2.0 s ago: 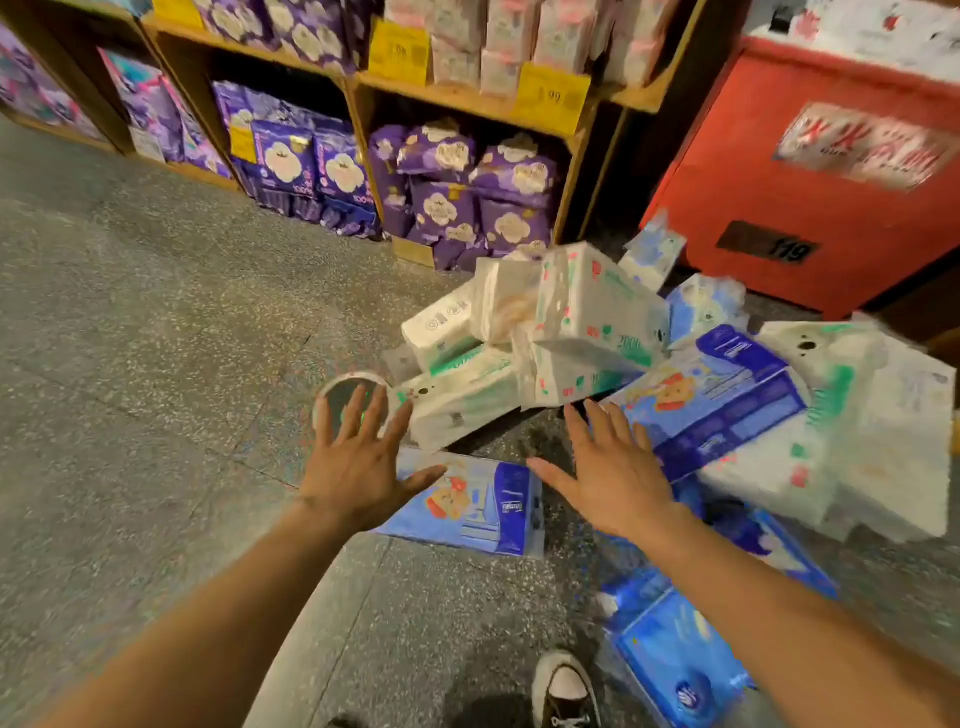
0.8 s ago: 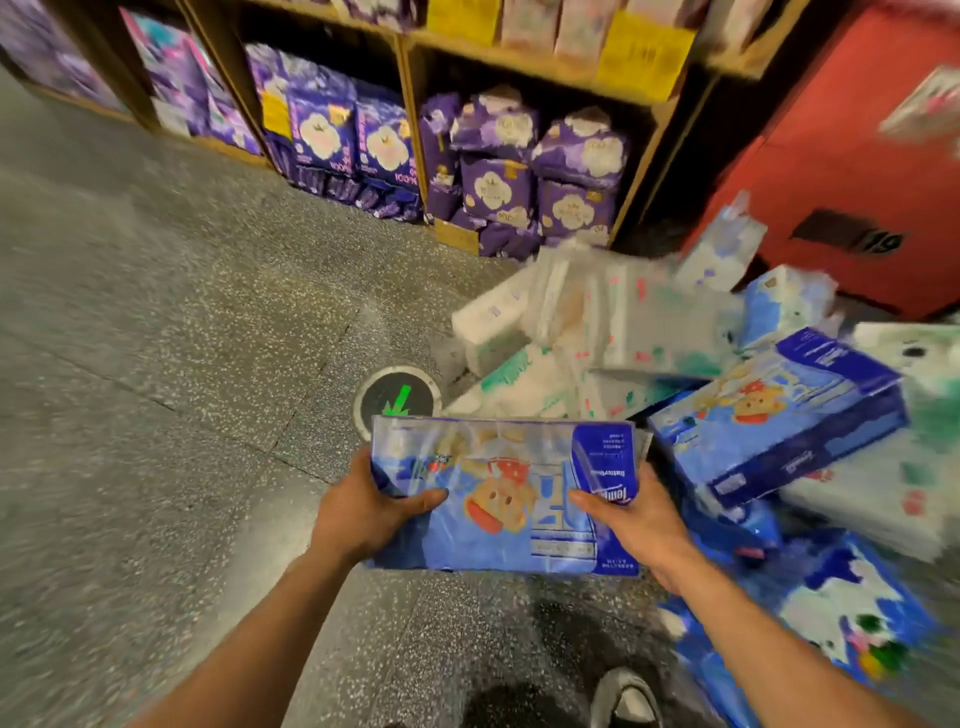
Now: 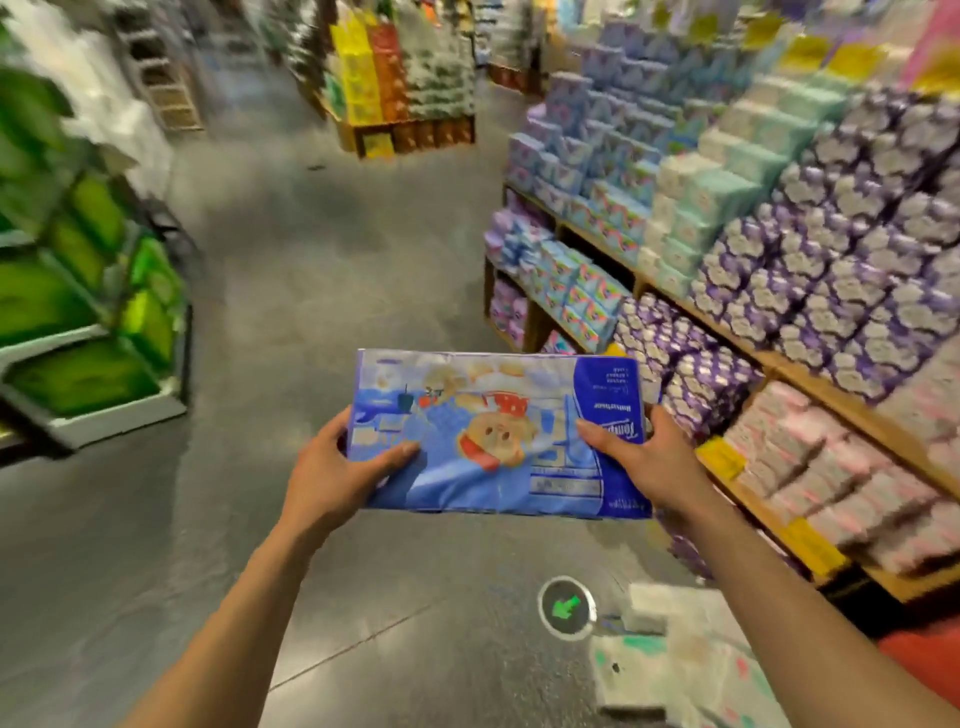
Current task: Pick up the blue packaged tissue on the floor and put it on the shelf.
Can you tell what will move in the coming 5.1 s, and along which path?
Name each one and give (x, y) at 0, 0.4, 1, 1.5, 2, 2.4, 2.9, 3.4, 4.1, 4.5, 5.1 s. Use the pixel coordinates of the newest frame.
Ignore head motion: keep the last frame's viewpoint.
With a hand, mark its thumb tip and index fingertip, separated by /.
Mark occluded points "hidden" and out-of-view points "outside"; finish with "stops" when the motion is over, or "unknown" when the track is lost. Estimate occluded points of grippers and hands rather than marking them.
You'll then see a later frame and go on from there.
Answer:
blue Tempo bear tissue pack: (501, 434) (83, 333) outside outside outside outside outside hidden outside outside outside
left hand: (417, 452)/(395, 426) outside outside outside outside outside unknown
right hand: (580, 428)/(607, 412) (204, 323)/(245, 307) outside outside outside outside outside outside outside outside outside

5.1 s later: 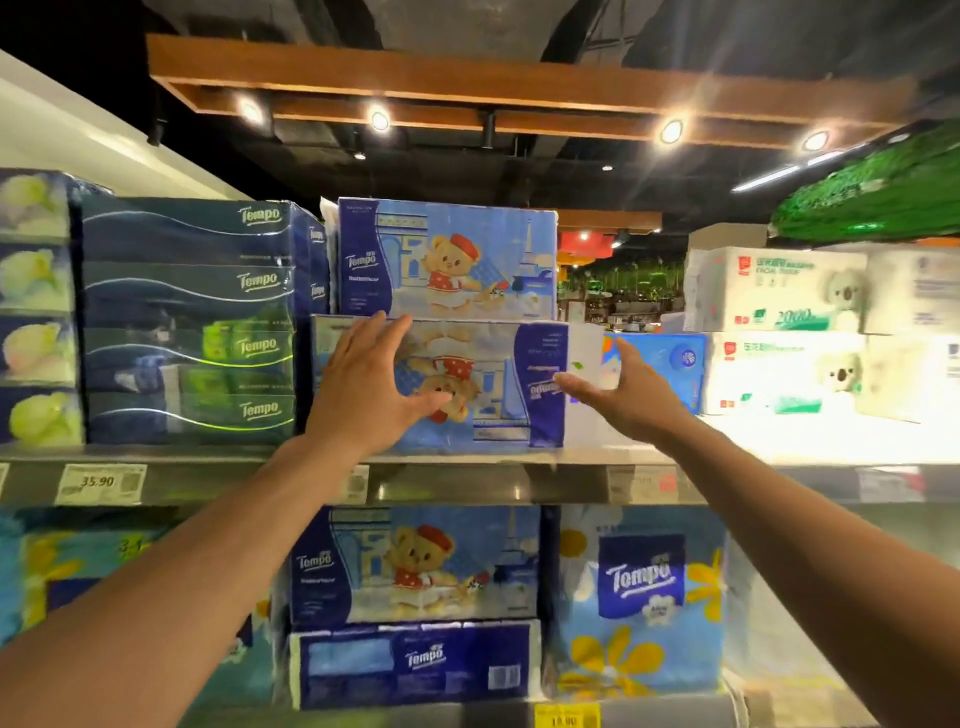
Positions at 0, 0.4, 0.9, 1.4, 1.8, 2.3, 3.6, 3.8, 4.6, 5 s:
blue Tempo bear tissue pack: (442, 384) (411, 380) stops
left hand: (449, 397)/(405, 312) (787, 561)/(696, 427) unknown
right hand: (562, 377)/(600, 343) (945, 605)/(946, 495) unknown

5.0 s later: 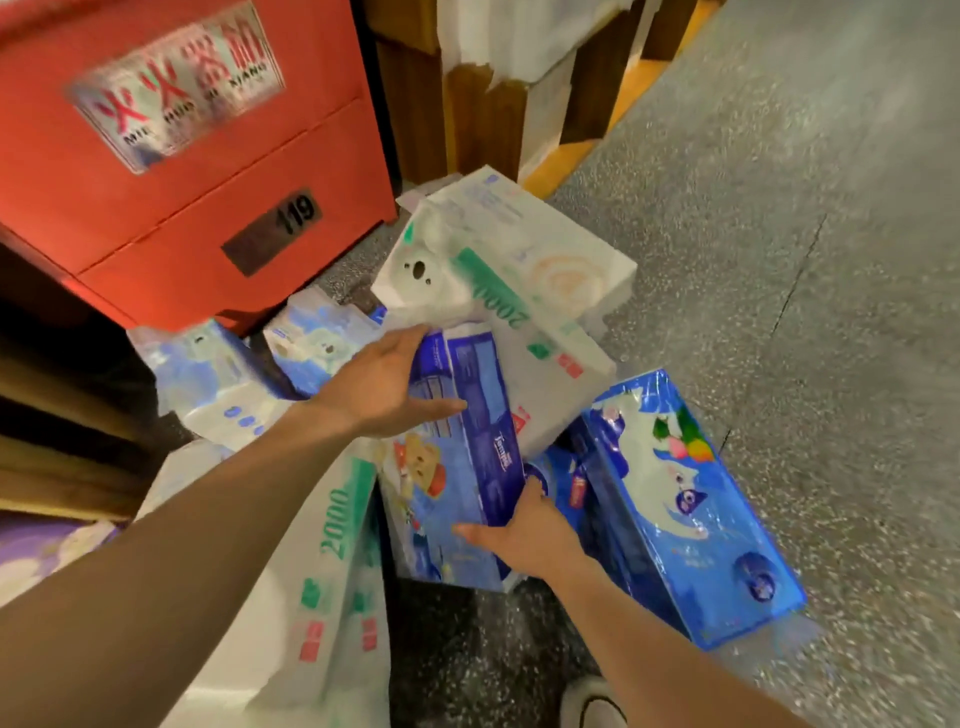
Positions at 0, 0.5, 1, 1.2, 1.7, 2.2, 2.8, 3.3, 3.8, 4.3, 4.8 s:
blue Tempo bear tissue pack: (450, 458) (460, 431) hidden hidden hidden hidden hidden hidden hidden hidden hidden
left hand: (468, 405)/(431, 324) (450, 357)/(422, 309) unknown
right hand: (449, 523)/(517, 477) (475, 495)/(524, 435) unknown

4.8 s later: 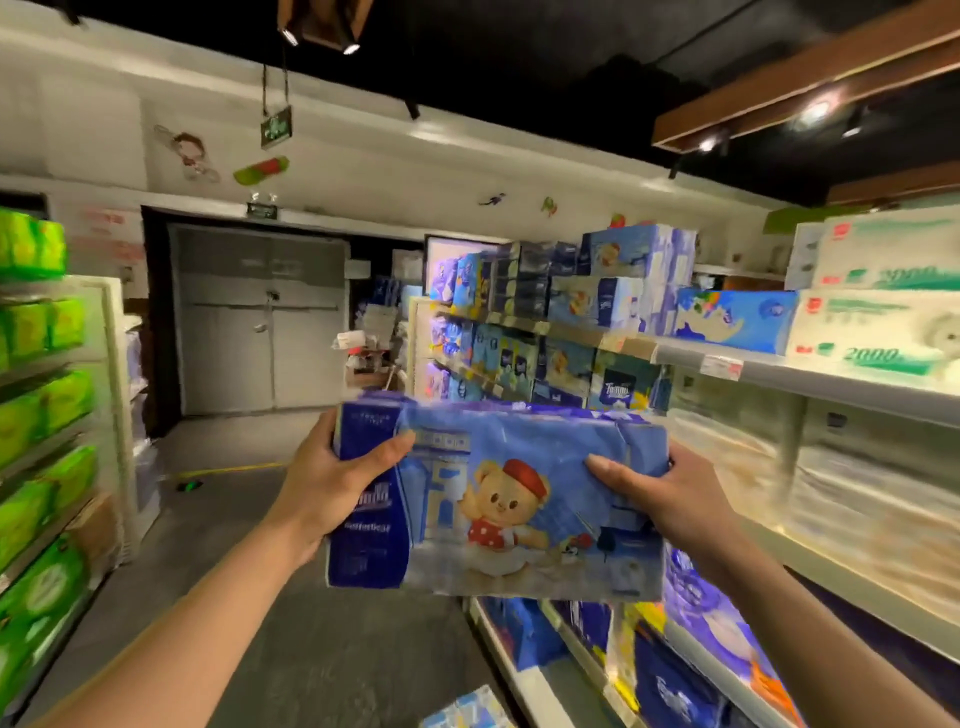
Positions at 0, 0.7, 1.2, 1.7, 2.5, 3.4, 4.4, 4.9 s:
blue Tempo bear tissue pack: (497, 500) (508, 332) (547, 268) (581, 248) (578, 254) hidden hidden hidden
left hand: (408, 442)/(386, 416) (470, 295)/(474, 300) (518, 258)/(522, 249) (556, 240)/(561, 230) (564, 259)/(570, 227) (519, 372)/(577, 356) unknown
right hand: (587, 460)/(605, 453) (541, 318)/(558, 329) (570, 252)/(583, 259) (593, 232)/(612, 230) (598, 256)/(616, 247) (512, 381)/(564, 388) unknown

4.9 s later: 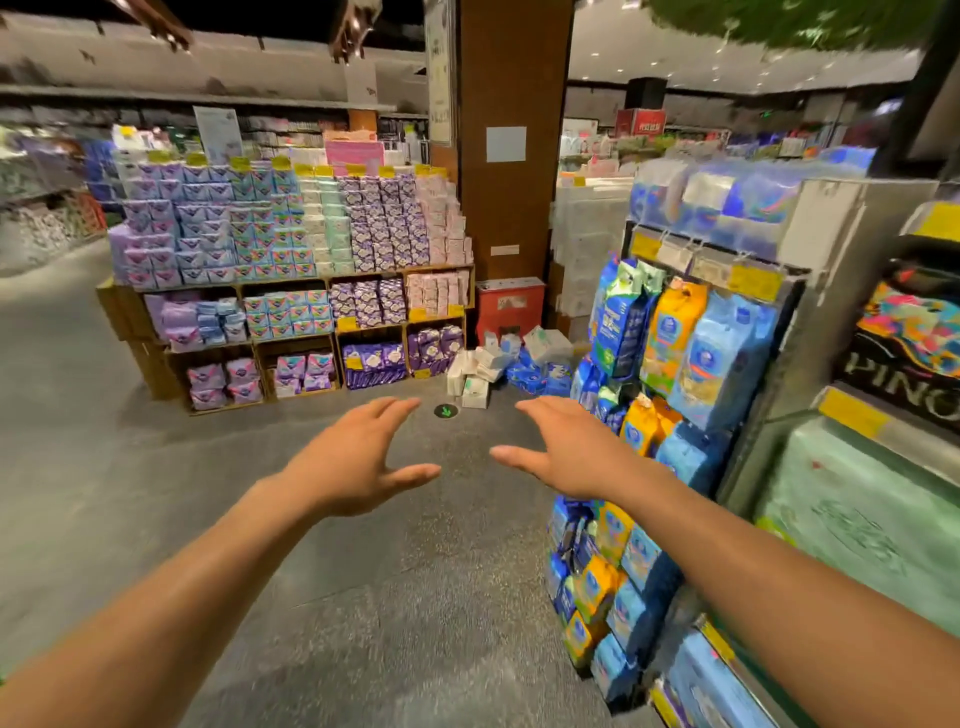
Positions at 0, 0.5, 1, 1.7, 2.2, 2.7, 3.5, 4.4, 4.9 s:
left hand: (446, 468)/(419, 394) (397, 324)/(389, 304) (443, 274)/(442, 264) (497, 248)/(496, 243) (535, 242)/(535, 242) (556, 241)/(545, 243) (554, 266)/(539, 265) (557, 373)/(542, 380) (553, 378)/(550, 391)
right hand: (492, 448)/(519, 402) (434, 328)/(456, 313) (466, 282)/(485, 276) (515, 251)/(527, 253) (552, 247)/(565, 248) (569, 244)/(573, 244) (562, 268)/(559, 269) (561, 362)/(560, 362) (557, 369)/(556, 368)

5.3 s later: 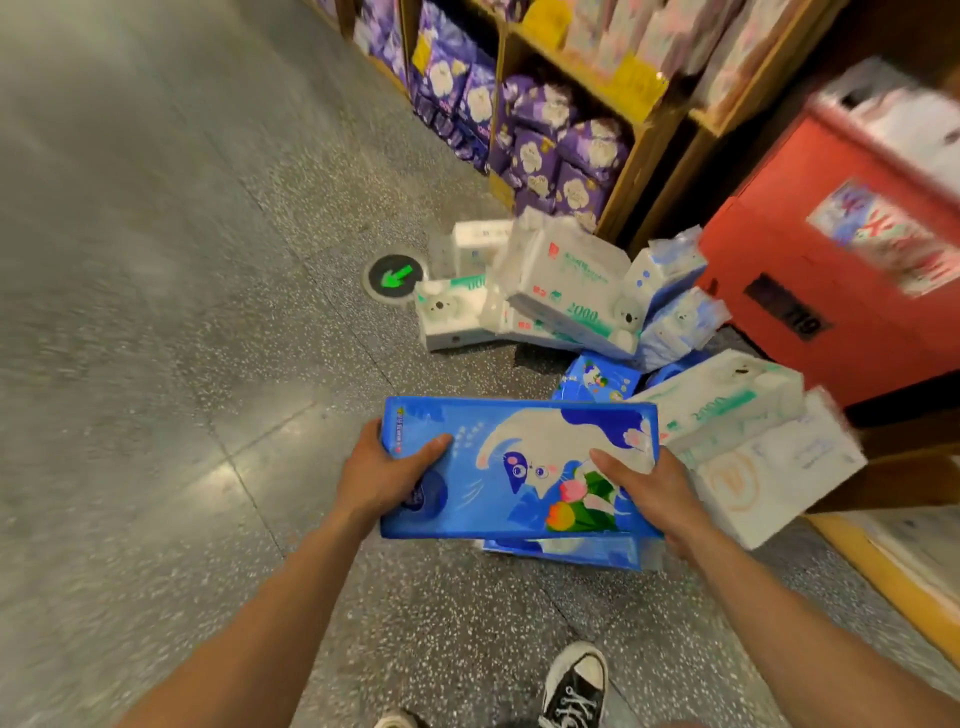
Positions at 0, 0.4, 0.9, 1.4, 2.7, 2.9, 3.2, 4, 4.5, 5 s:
blue Vinda cat tissue pack: (521, 467) outside hidden hidden hidden hidden hidden hidden hidden hidden
right hand: (593, 455)/(604, 441) outside unknown

